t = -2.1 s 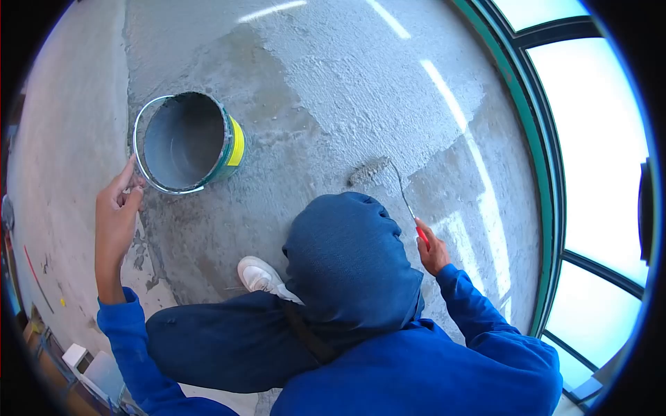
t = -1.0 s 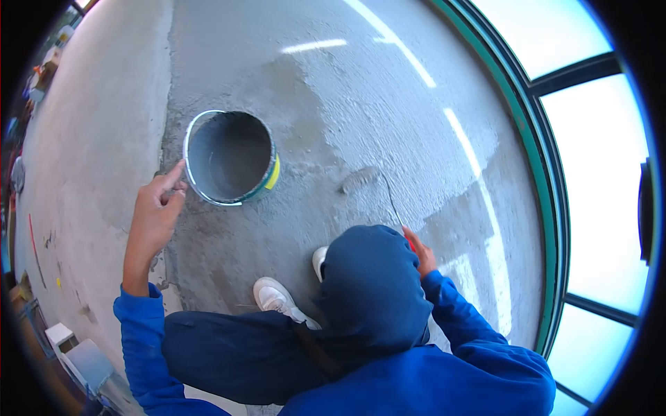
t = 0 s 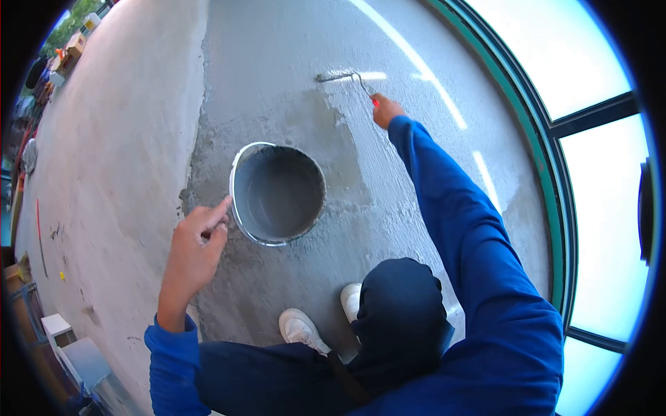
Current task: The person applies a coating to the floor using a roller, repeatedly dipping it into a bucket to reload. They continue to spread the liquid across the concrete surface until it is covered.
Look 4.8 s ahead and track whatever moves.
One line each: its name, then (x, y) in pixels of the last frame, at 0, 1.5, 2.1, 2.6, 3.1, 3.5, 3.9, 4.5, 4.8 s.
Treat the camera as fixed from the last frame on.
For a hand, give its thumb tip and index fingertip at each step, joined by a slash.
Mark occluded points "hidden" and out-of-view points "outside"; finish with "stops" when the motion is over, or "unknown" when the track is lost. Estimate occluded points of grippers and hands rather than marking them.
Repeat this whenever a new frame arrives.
paint roller with red handle: (361, 83) (372, 67) (443, 185) (482, 277) (459, 186) (404, 92) (394, 70) (479, 236) (486, 301)
left hand: (220, 230)/(228, 200) (216, 218)/(226, 196) (224, 222)/(231, 199) (223, 228)/(228, 198) (221, 229)/(227, 199) (216, 217)/(226, 197) (213, 218)/(220, 200) (220, 222)/(222, 198) (225, 227)/(226, 201)
right hand: (376, 108)/(372, 96) (386, 87)/(382, 79) (456, 224)/(454, 209) (485, 317)/(488, 304) (471, 222)/(470, 209) (422, 117)/(419, 107) (412, 89)/(410, 85) (488, 273)/(490, 263) (490, 334)/(494, 324)

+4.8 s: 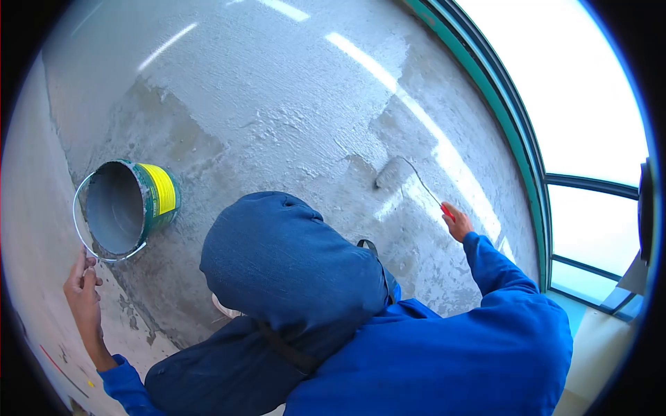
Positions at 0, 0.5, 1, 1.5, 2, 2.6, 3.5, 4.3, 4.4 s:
paint roller with red handle: (420, 181) (344, 120) (354, 142) (391, 184) (253, 76) (315, 139) (233, 101) (347, 180) (317, 154)
right hand: (444, 216)/(444, 203) (376, 156)/(374, 142) (390, 182)/(387, 168) (417, 221)/(416, 207) (283, 102)/(281, 92) (349, 179)/(346, 163) (264, 129)/(262, 117) (376, 223)/(374, 206) (349, 196)/(346, 181)

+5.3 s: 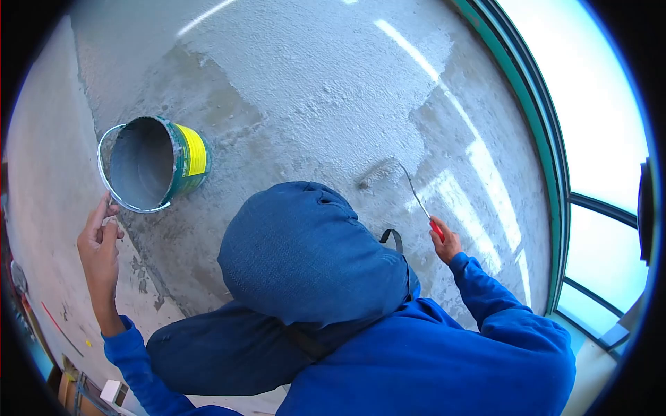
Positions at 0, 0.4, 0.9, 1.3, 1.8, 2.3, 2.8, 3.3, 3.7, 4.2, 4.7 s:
paint roller with red handle: (411, 185) (324, 93) (207, 18) (188, 10) (301, 87) (304, 99) (192, 20) (217, 37) (315, 102) (294, 60) outside
right hand: (430, 232)/(431, 215) (356, 137)/(353, 119) (226, 33)/(226, 24) (208, 19)/(204, 12) (338, 127)/(329, 106) (339, 141)/(331, 120) (214, 34)/(208, 24) (247, 60)/(237, 47) (356, 151)/(345, 128) (328, 94)/(321, 78) (215, 3)/outside

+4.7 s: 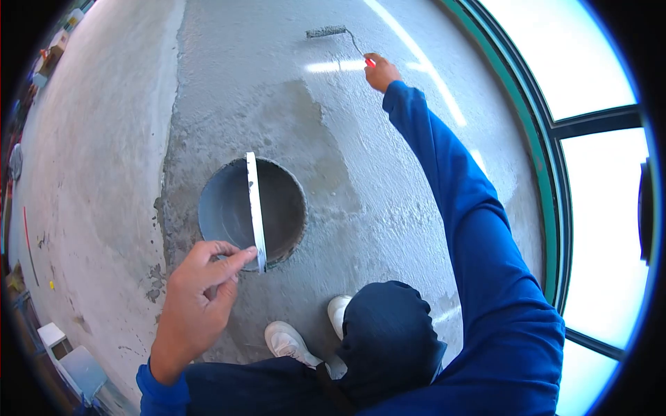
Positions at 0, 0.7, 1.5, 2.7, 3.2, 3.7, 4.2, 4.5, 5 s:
paint roller with red handle: (353, 42) (426, 172) (393, 139) (439, 240) (436, 262) (432, 154) (416, 153) (406, 149) (236, 182)
green bucket with yellow label: (253, 213) (253, 213) (253, 213) (253, 213) (267, 218) (266, 213) (241, 225) (223, 225) (200, 226)
left hand: (232, 277)/(251, 253) (262, 296)/(278, 253) (255, 297)/(263, 257) (267, 246)/(245, 194) (279, 216)/(260, 188) (240, 200)/(231, 217) (218, 197)/(214, 215) (198, 204)/(197, 216) (142, 238)/(139, 237)
right hand: (369, 69)/(366, 57) (440, 217)/(440, 201) (409, 185)/(408, 169) (448, 286)/(451, 271) (441, 305)/(445, 290) (441, 209)/(433, 206) (434, 184)/(429, 183) (429, 175)/(424, 173) (321, 197)/(304, 173)

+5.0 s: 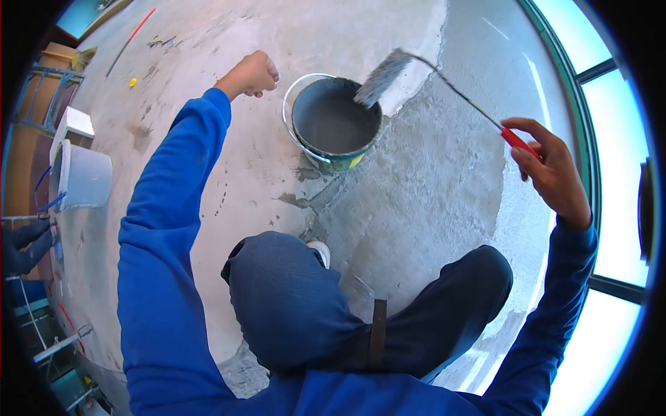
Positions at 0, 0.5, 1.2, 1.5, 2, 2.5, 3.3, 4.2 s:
paint roller with red handle: (455, 90) (358, 112) (390, 118) (389, 138) (393, 149) (454, 212) (492, 263) (519, 147)
left hand: (278, 81)/(273, 80) (322, 37)/(321, 40) (313, 77)/(301, 80) (321, 76)/(308, 78) (317, 74)/(310, 81) (322, 72)/(313, 79) (331, 67)/(327, 70) (319, 64)/(314, 65)
right hand: (515, 151)/(507, 128) (385, 116)/(378, 110) (433, 161)/(427, 139) (431, 189)/(422, 172) (432, 201)/(419, 184) (458, 267)/(459, 250) (477, 296)/(486, 286) (518, 167)/(519, 159)

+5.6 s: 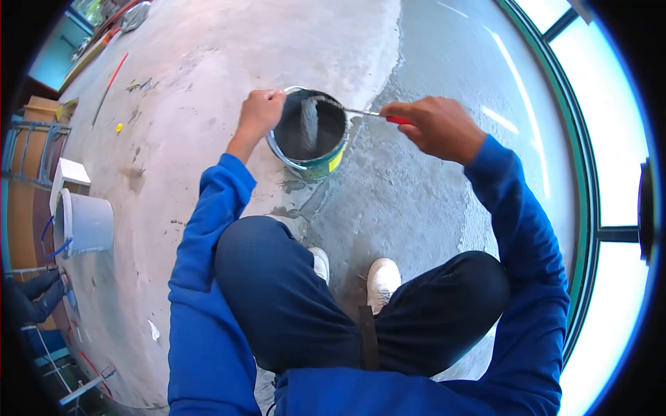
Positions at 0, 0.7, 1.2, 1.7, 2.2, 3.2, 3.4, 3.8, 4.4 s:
paint roller with red handle: (352, 111) (362, 123) (364, 138) (361, 143) (363, 135) (491, 279) (490, 281) (502, 215) (474, 306)
green bucket with yellow label: (309, 132) (307, 134) (308, 133) (307, 134) (308, 134) (328, 142) (337, 147) (380, 155) (428, 197)
left hand: (280, 92)/(279, 100) (278, 94)/(280, 101) (273, 100)/(277, 105) (272, 99)/(277, 104) (274, 96)/(280, 102) (311, 84)/(314, 91) (340, 87)/(334, 94) (383, 89)/(375, 97) (433, 150)/(420, 157)
right hand: (409, 124)/(393, 116) (421, 158)/(408, 139) (413, 177)/(400, 166) (403, 185)/(395, 170) (414, 183)/(405, 163) (479, 317)/(481, 311) (480, 316)/(483, 312) (496, 245)/(494, 245) (461, 340)/(461, 338)

